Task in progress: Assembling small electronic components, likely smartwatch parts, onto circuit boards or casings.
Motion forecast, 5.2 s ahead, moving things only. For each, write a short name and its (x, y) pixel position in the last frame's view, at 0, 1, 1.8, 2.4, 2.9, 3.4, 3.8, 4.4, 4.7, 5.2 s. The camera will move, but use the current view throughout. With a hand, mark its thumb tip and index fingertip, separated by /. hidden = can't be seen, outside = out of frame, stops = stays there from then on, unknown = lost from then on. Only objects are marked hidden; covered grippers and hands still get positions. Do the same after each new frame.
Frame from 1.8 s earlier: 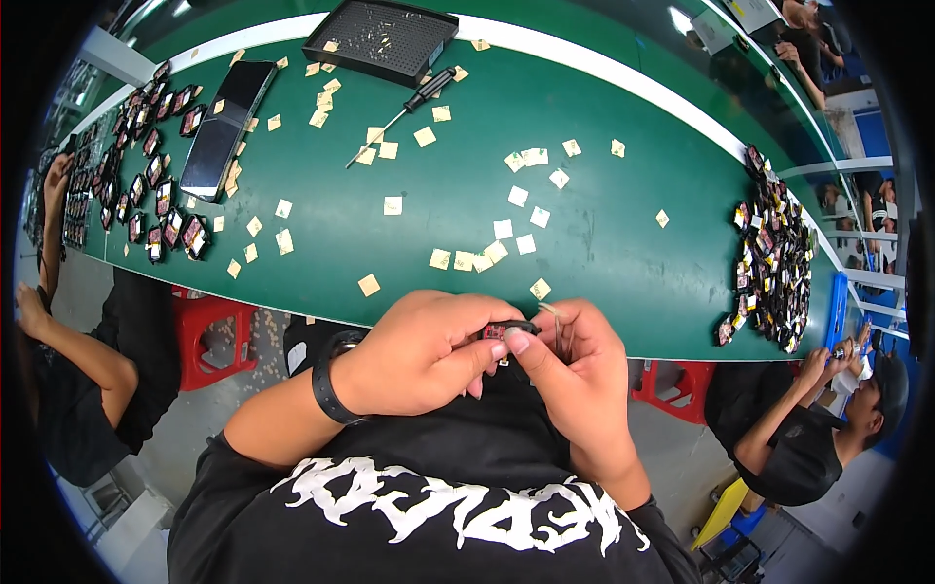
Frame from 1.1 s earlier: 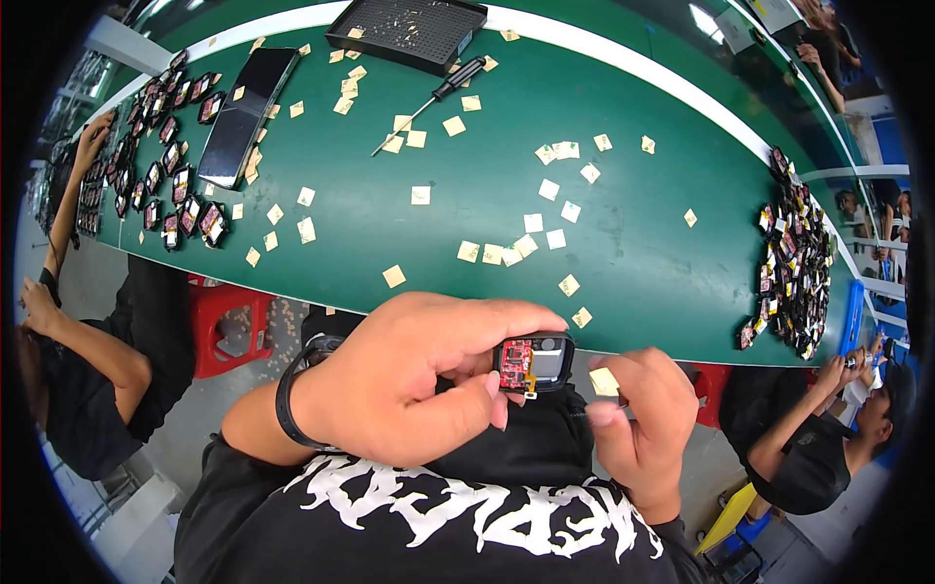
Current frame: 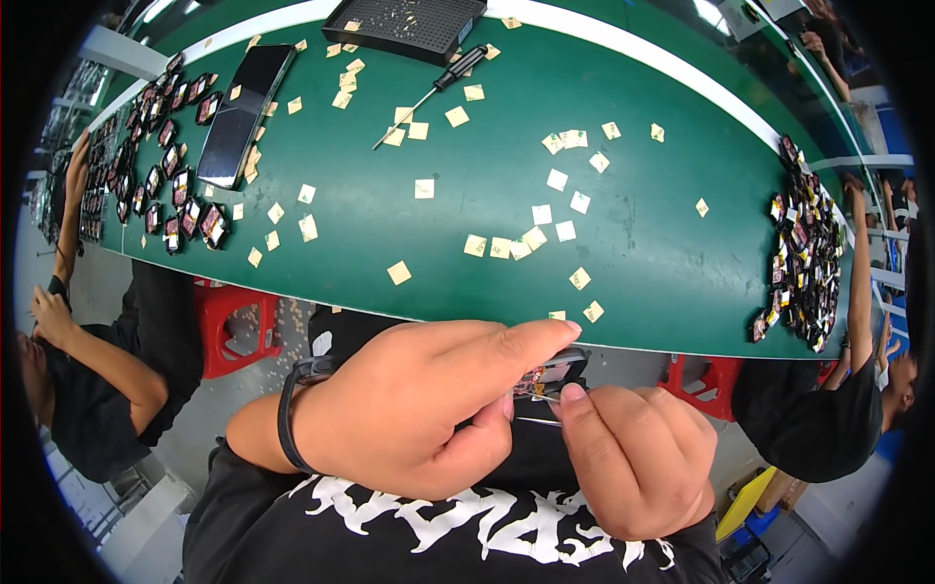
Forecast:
black watch casing with red circuit board: (549, 374) (496, 342) (240, 246) (161, 194) hidden hidden hidden hidden hidden hidden
black watch casing with red circuit board: hidden hidden (749, 314) (751, 307) (661, 315) (384, 319) (394, 318) (415, 311) (408, 302) (416, 308)
metal tweezers: (544, 412) (561, 389) hidden hidden hidden hidden (456, 401) (445, 370) (450, 358) (467, 337)
left hand: (478, 390)/(571, 325) (480, 358)/(509, 320) (243, 259)/(236, 231) (163, 197)/(158, 194) (224, 235)/(223, 212) (383, 327)/(412, 289) (397, 349)/(431, 276) (398, 330)/(426, 276) (398, 323)/(421, 270) (401, 321)/(425, 289)
right hand: (580, 402)/(586, 391) (596, 398)/(591, 378) (736, 306)/(762, 304) (738, 299)/(759, 288) (614, 332)/(666, 287) (421, 362)/(420, 305) (473, 385)/(469, 357) (425, 363)/(454, 357) (424, 357)/(455, 345) (432, 342)/(463, 325)

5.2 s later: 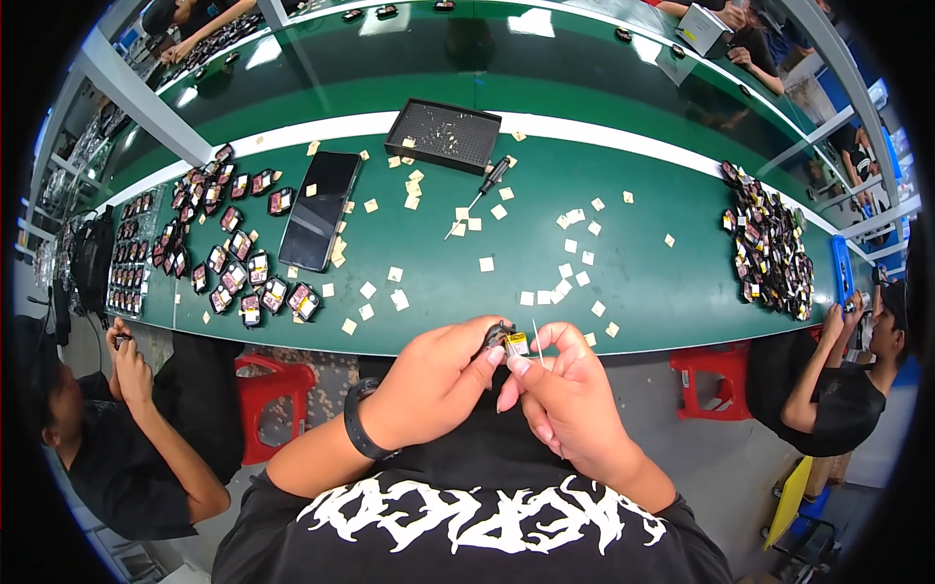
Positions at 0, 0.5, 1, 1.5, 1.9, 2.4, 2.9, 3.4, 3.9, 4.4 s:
black watch casing with red circuit board: (503, 340) (503, 337) (520, 341) (524, 343) (528, 345) (520, 344) (521, 338) (519, 342) (518, 341) (484, 320)
metal tweezers: (539, 353) (534, 344) (548, 347) (555, 365) (558, 357) (555, 365) (555, 359) (559, 353) (563, 347) hidden
left hand: (496, 348)/(507, 326) (494, 347)/(512, 329) (509, 348)/(522, 352) (512, 355)/(534, 334) (518, 353)/(536, 330) (513, 353)/(530, 344) (513, 349)/(527, 347) (511, 347)/(526, 351) (510, 353)/(533, 346) (488, 332)/(502, 310)
right hand: (519, 359)/(533, 348) (519, 357)/(535, 347) (530, 359)/(549, 353) (544, 374)/(555, 364) (536, 359)/(552, 360) (534, 369)/(552, 363) (535, 355)/(540, 330) (533, 359)/(536, 355) (527, 342)/(542, 340) (642, 299)/(643, 300)

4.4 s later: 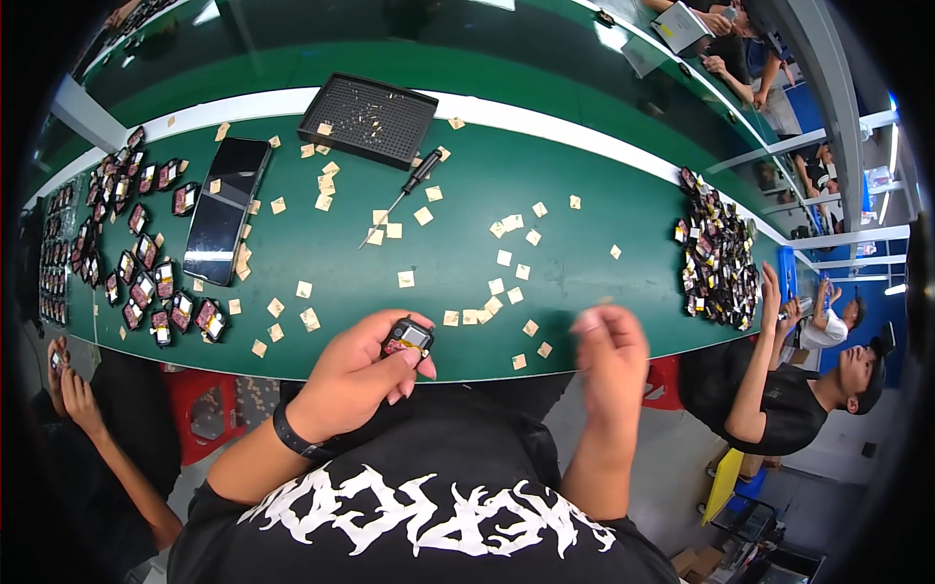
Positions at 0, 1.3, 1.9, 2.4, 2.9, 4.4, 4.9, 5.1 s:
black watch casing with red circuit board: (409, 340) (170, 243) (176, 234) stops
black watch casing with red circuit board: hidden (659, 307) (454, 367) (446, 346) (442, 336) (451, 368) stops
left hand: (413, 354)/(430, 327) (169, 245)/(161, 234) (443, 357)/(473, 330) (441, 363)/(458, 319) (430, 350)/(447, 315) (443, 383)/(458, 371) (444, 377)/(471, 367) (446, 374)/(466, 364)
right hand: (586, 317)/(587, 316) (673, 313)/(671, 299) (477, 384)/(481, 373) (509, 360)/(507, 394) (480, 376)/(481, 363) (455, 390)/(469, 355) (475, 372)/(472, 367) (464, 371)/(462, 366)

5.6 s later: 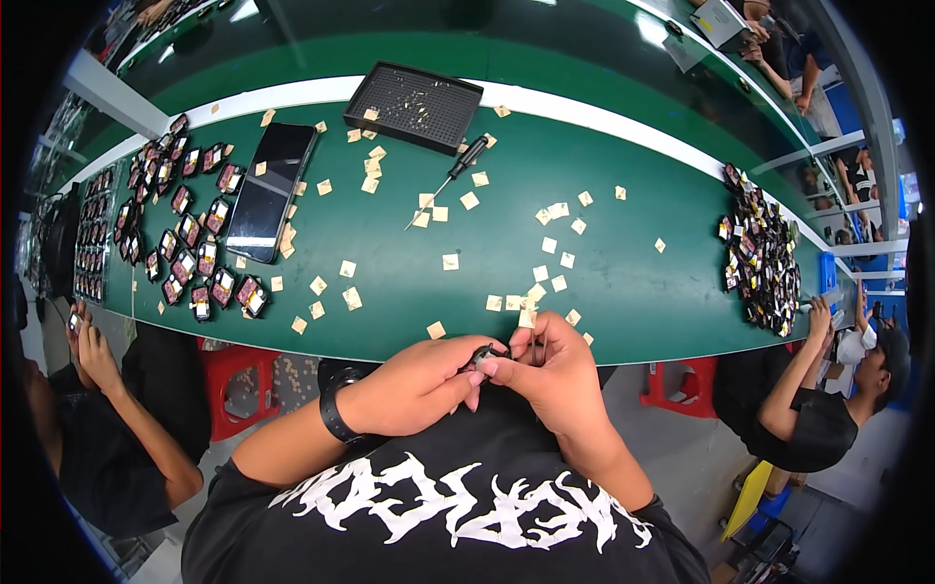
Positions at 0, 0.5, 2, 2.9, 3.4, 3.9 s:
black watch casing with red circuit board: (485, 359) (482, 357) (558, 377) (431, 262) (197, 246) (206, 224)
left hand: (483, 372)/(505, 357) (480, 370)/(502, 330) (566, 395)/(567, 345) (441, 259)/(445, 240) (201, 247)/(192, 235) (209, 226)/(199, 219)
right hand: (489, 358)/(512, 348) (490, 356)/(487, 352) (593, 386)/(594, 353) (723, 305)/(734, 280) (734, 267)/(739, 255) (705, 325)/(714, 311)

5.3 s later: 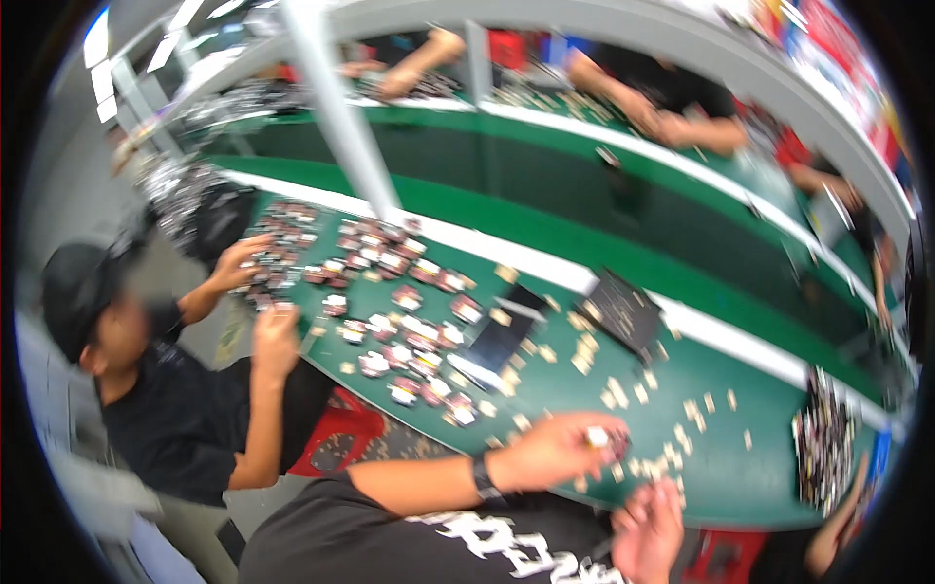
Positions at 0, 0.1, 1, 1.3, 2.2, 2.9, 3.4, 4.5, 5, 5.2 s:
black watch casing with red circuit board: (608, 441) (599, 433) (621, 470) (612, 478) (614, 475) (614, 467) (617, 470) (576, 467) (462, 333) (427, 308)
metal tweezers: hidden hidden (636, 481) (624, 491) (661, 475) (644, 493) hidden hidden hidden hidden
left hand: (610, 455)/(628, 427) (601, 445)/(615, 416) (615, 476)/(637, 453) (610, 484)/(623, 470) (610, 482)/(622, 466) (607, 474)/(630, 454) (605, 478)/(636, 451) (580, 473)/(592, 462) (466, 336)/(457, 325) (431, 309)/(422, 298)
right hand: (662, 489)/(661, 476) (637, 496)/(620, 488) (619, 487)/(627, 488) (614, 500)/(629, 496) (634, 474)/(636, 474) (620, 482)/(628, 479) (616, 481)/(615, 475) (763, 471)/(772, 466) (808, 468)/(815, 452) (805, 467)/(813, 450)

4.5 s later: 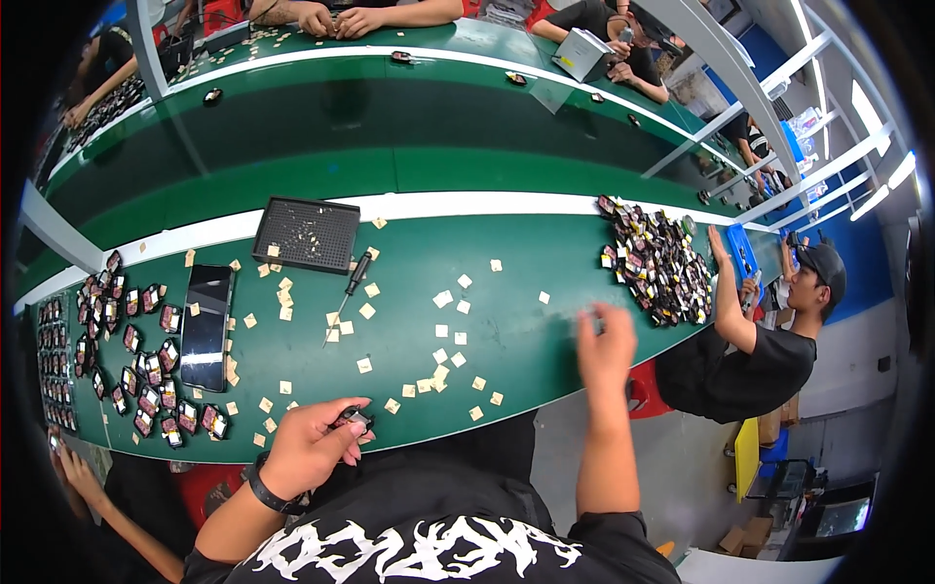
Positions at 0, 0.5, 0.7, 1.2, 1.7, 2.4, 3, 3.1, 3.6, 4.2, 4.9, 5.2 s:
black watch casing with red circuit board: (354, 420) (171, 354) (145, 346) (149, 339) stops
black watch casing with red circuit board: hidden hidden hidden (552, 321) (411, 383) (379, 378) (362, 379) (361, 379) (353, 379) (361, 380) (359, 387) (363, 391)
black watch casing with red circuit board: hidden hidden hidden (562, 316) (432, 386) (448, 371) stops
metal tweezers: hidden hidden hidden hidden (432, 427) hidden hidden hidden (394, 413) (397, 407) (397, 386) (410, 393)
left hand: (357, 426)/(366, 406) (173, 355)/(163, 349) (147, 345)/(138, 339) (290, 387)/(286, 359) (386, 399)/(408, 374) (372, 394)/(375, 367) (359, 394)/(354, 365) (359, 394)/(352, 367) (351, 392)/(342, 368) (356, 392)/(351, 367) (362, 394)/(356, 380) (367, 397)/(360, 384)
right hand: (585, 316)/(595, 306) (649, 286)/(648, 268) (644, 286)/(643, 267) (562, 335)/(561, 320) (429, 408)/(427, 397) (459, 375)/(457, 373) (423, 405)/(449, 417) (416, 403)/(447, 420) (382, 411)/(395, 400) (383, 409)/(397, 396) (386, 395)/(390, 392) (387, 399)/(389, 396)

